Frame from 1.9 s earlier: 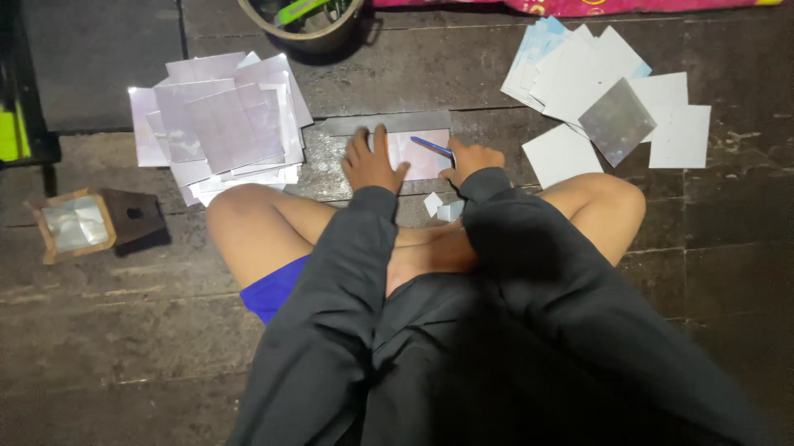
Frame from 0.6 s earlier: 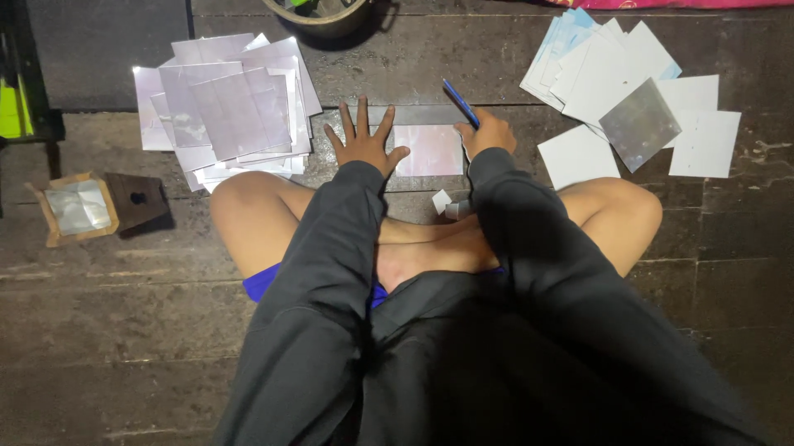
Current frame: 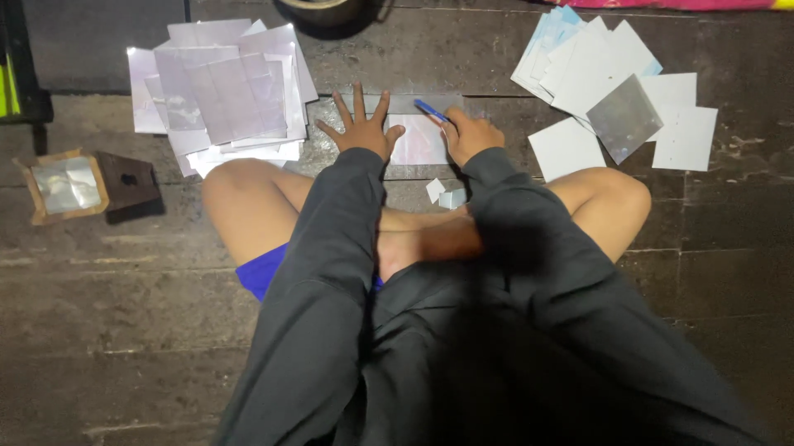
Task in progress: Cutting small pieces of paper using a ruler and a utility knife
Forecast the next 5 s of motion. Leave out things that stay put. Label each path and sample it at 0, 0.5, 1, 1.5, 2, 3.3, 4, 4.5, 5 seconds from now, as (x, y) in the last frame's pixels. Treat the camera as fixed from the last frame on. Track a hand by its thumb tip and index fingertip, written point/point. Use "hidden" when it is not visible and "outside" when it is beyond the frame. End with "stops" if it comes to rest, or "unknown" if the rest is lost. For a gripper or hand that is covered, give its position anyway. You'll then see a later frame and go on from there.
blue utility knife: (433, 113) (408, 119) (456, 85) (469, 105) (496, 91) (521, 78) (492, 89) (491, 94) (456, 123)
metal ruler: (399, 104) (401, 106) (400, 110) (464, 117) (485, 93) (509, 86) (480, 95) (479, 97) (447, 114)
square silver foil paper sheet: (417, 131) (417, 131) (417, 131) (423, 139) (415, 145) (419, 150) (416, 134) (423, 135) (425, 135)
left hand: (401, 126)/(384, 93) (404, 128)/(386, 93) (404, 131)/(386, 96) (405, 150)/(374, 133) (429, 167)/(387, 130) (389, 164)/(381, 166) (408, 159)/(391, 178) (434, 182)/(435, 174) (431, 184)/(430, 179)
right hand: (447, 127)/(451, 121) (425, 125)/(435, 123) (463, 110)/(480, 85) (488, 135)/(500, 110) (479, 124)/(486, 125) (497, 107)/(502, 113) (480, 113)/(482, 121) (477, 121)/(486, 123) (463, 150)/(476, 133)

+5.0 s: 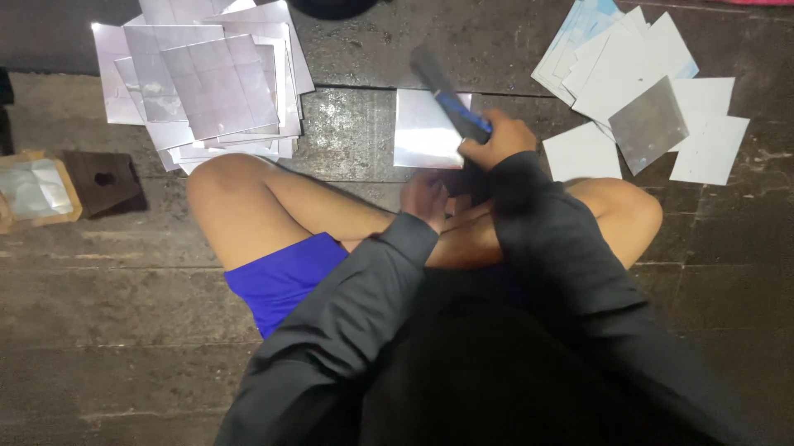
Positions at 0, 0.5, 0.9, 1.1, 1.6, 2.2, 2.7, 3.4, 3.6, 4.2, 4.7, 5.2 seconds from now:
blue utility knife: (463, 111) (457, 104) (427, 99) (446, 69) (472, 120) (411, 109) (485, 88) (527, 74) (511, 71) (475, 88) (416, 104) (447, 59)
metal ruler: (454, 102) (448, 92) (407, 101) (406, 93) (418, 92) (408, 90) (416, 96) (505, 63) (487, 60) (457, 90) (401, 99) (405, 87)
square silver foil paper sheet: (432, 129) (432, 129) (432, 129) (432, 129) (432, 129) (432, 129) (432, 129) (425, 125) (412, 127) (421, 119) (416, 128) (425, 121)
left hand: (431, 175)/(430, 171) (435, 155)/(431, 150) (434, 166)/(429, 159) (418, 155)/(409, 130) (405, 131)/(398, 86) (410, 132)/(402, 84) (408, 131)/(404, 90) (408, 139)/(378, 104) (382, 141)/(374, 138) (414, 150)/(408, 155) (425, 160)/(420, 162) (420, 147)/(415, 135)
right hand: (468, 144)/(484, 124) (460, 136)/(478, 121) (441, 114)/(443, 97) (438, 109)/(465, 77) (497, 127)/(493, 113) (433, 118)/(440, 114) (496, 106)/(510, 86) (505, 109)/(521, 106) (492, 106)/(514, 106) (470, 125)/(493, 111) (438, 115)/(436, 103) (431, 106)/(471, 69)

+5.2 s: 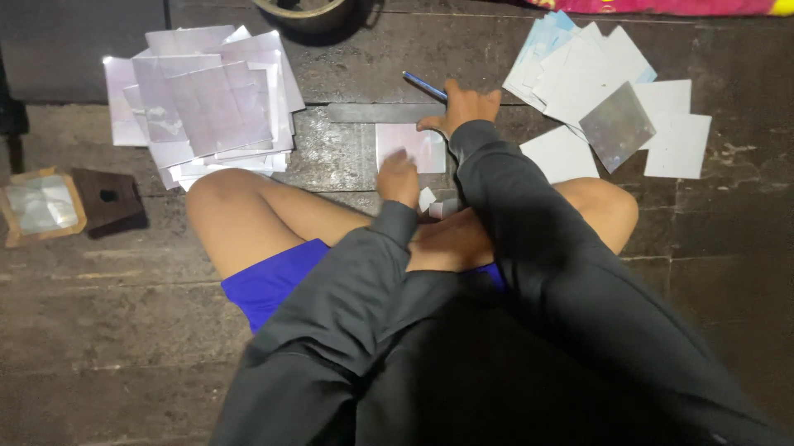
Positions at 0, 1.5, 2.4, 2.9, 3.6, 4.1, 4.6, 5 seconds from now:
blue utility knife: (427, 87) (432, 125) (431, 111) (489, 89) (403, 118) (417, 94) (471, 107) (403, 125)
metal ruler: (391, 113) (401, 116) (416, 126) (462, 81) (388, 125) (391, 120) (397, 114) (396, 110)
square silver foil paper sheet: (411, 139) (411, 139) (411, 153) (403, 148) (404, 154) (392, 147) stops
left hand: (408, 166)/(403, 156) (397, 147)/(393, 107) (411, 172)/(372, 133) (401, 172)/(397, 175) (406, 174)/(406, 178) (430, 184)/(419, 186) (386, 145)/(385, 112) (387, 144)/(385, 110)
right hand: (415, 129)/(448, 95) (441, 128)/(457, 129) (441, 147)/(455, 118) (478, 123)/(495, 111) (418, 138)/(421, 119) (418, 133)/(436, 108) (479, 121)/(480, 105) (413, 133)/(412, 125)

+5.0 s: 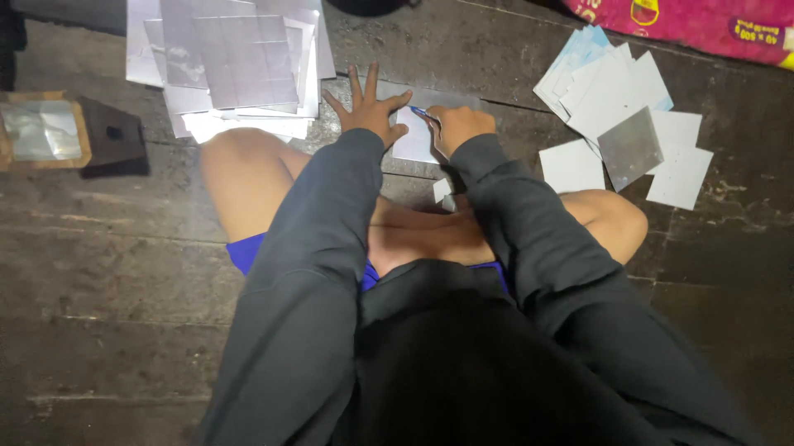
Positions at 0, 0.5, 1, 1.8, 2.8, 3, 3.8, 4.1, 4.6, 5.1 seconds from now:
blue utility knife: (424, 114) (407, 111) (437, 114) (480, 118) (548, 155) (554, 163) (445, 162) (436, 167) (463, 138) (494, 129)
metal ruler: (416, 97) (406, 96) (412, 99) (462, 119) (497, 134) (497, 134) (497, 134) (497, 134) (497, 134) (481, 129)
square silver foil paper sheet: (418, 130) (418, 130) (418, 130) (419, 143) (270, 63) (267, 61) (264, 46) stops
square foil paper sheet with white back: (618, 97) (618, 97) (618, 97) (618, 97) (618, 97) (612, 134) (462, 145) (450, 156) (429, 144) (430, 141)
left hand: (402, 131)/(405, 95) (402, 132)/(404, 94) (400, 131)/(404, 91) (401, 154)/(367, 119) (291, 88)/(258, 70) (289, 87)/(258, 68) (416, 141)/(416, 137) (411, 149)/(406, 141) (403, 144)/(393, 135) (421, 180)/(423, 149)
right hand: (433, 125)/(433, 116) (415, 116)/(425, 115) (505, 121)/(513, 125) (478, 149)/(495, 128) (569, 186)/(568, 160) (579, 189)/(575, 164) (461, 181)/(467, 174) (428, 197)/(436, 174) (454, 159)/(467, 141) (484, 156)/(505, 141)

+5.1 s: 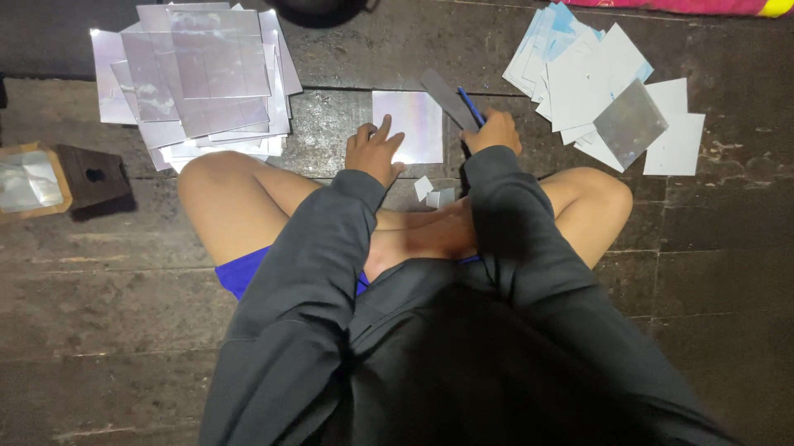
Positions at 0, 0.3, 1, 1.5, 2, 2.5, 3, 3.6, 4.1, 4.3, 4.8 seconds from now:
blue utility knife: (471, 107) (495, 97) (475, 98) (457, 106) (455, 104) (444, 105) (408, 104) (451, 88) (451, 78) (465, 68) (399, 108)
metal ruler: (459, 109) (482, 94) (461, 92) (442, 104) (443, 113) (433, 110) (394, 110) (391, 98) (396, 90) stops
left hand: (404, 167)/(402, 136) (404, 161)/(385, 119) (414, 162)/(401, 118) (390, 158)/(382, 122) (395, 144)/(377, 117) (396, 155)/(386, 132) (400, 150)/(360, 123) (403, 143)/(376, 99) (397, 134)/(372, 86) stops
right hand: (464, 135)/(485, 117) (473, 117)/(493, 113) (455, 121)/(476, 113) (442, 130)/(461, 121) (436, 123)/(449, 128) (428, 126)/(441, 122) (413, 126)/(413, 107) (446, 111)/(460, 91) (442, 104)/(464, 94) (456, 85)/(471, 78) (412, 117)/(411, 108)

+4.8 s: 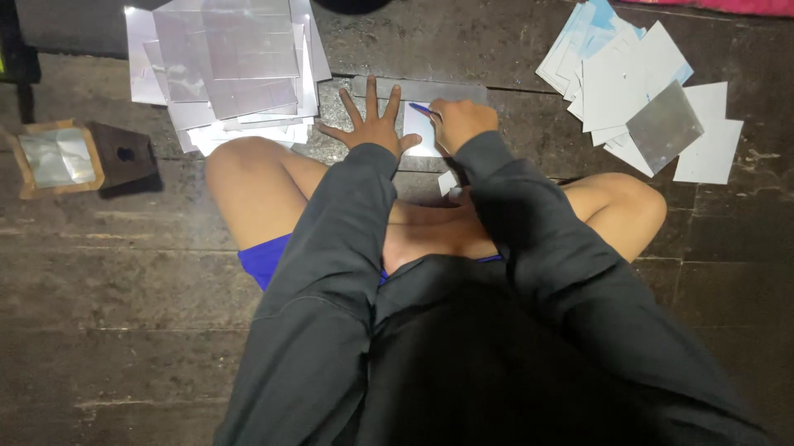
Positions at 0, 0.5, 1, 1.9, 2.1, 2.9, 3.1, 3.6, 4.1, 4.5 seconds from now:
blue utility knife: (424, 110) (425, 103) (426, 97) (476, 96) (477, 104) (485, 102) (468, 108) (481, 117) (489, 124) (482, 126)
metal ruler: (418, 90) (415, 91) (416, 102) (465, 101) (467, 107) (469, 107) (457, 109) (470, 123) (478, 137) (473, 136)
square foil paper sheet with white back: (424, 126) (424, 126) (434, 125) (425, 127) (424, 129) (424, 132) (438, 165) (445, 167) (443, 162) (445, 159)
left hand: (419, 138)/(396, 88) (416, 137)/(393, 88) (418, 145)/(398, 125) (415, 94)/(384, 86) (412, 104)/(383, 97) (398, 104)/(391, 103) (399, 113)/(386, 101) (433, 139)/(418, 129) (434, 191)/(408, 158) (424, 157)/(413, 152)
right hand: (437, 120)/(436, 110) (479, 113)/(490, 118) (438, 122)/(452, 101) (458, 114)/(468, 125) (457, 119)/(467, 130) (457, 115)/(460, 126) (449, 118)/(454, 127) (462, 131)/(473, 141) (469, 148)/(484, 155) (461, 143)/(472, 154)

